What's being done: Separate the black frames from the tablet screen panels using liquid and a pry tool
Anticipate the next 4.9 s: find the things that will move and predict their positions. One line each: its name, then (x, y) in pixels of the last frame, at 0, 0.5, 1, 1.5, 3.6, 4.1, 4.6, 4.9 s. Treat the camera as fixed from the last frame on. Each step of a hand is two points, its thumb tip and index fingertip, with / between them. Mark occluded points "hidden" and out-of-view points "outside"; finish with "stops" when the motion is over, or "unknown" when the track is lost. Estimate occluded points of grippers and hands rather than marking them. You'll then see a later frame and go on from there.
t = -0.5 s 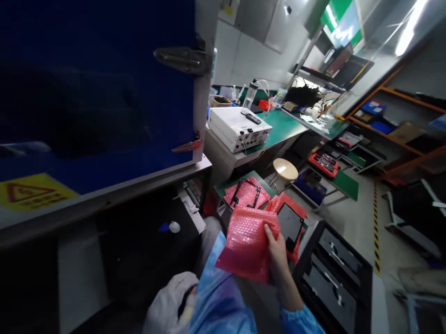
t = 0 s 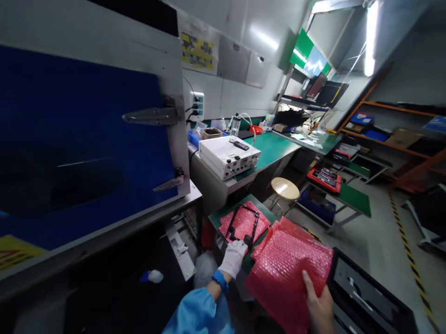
red bubble wrap bag: (289, 276) (294, 273) (252, 236) (246, 229) stops
black plastic frame: (242, 225) (246, 221) (247, 219) (247, 217) (244, 230) stops
left hand: (247, 254)/(245, 248) (250, 238)/(246, 232) (237, 213)/(233, 216) (235, 225)/(232, 228) (224, 283)/(221, 277) (226, 275)/(222, 272) (229, 266)/(223, 270) (228, 271)/(223, 275)
right hand: (304, 270)/(306, 269) (307, 261)/(307, 263) (265, 223)/(268, 224) (236, 229)/(243, 223) unknown

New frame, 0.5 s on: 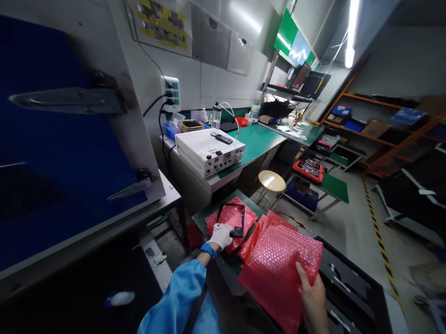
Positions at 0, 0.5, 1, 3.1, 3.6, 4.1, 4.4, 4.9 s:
red bubble wrap bag: (280, 269) (239, 234) (233, 226) stops
left hand: (236, 236)/(232, 230) (221, 212)/(218, 215) (218, 226)/(216, 229) (211, 284)/(208, 278) (214, 275)/(209, 273) (216, 266)/(210, 270) (215, 271)/(210, 276) (222, 280)/(217, 280)
right hand: (292, 257)/(292, 257) (251, 219)/(254, 220) (222, 227)/(229, 220) unknown

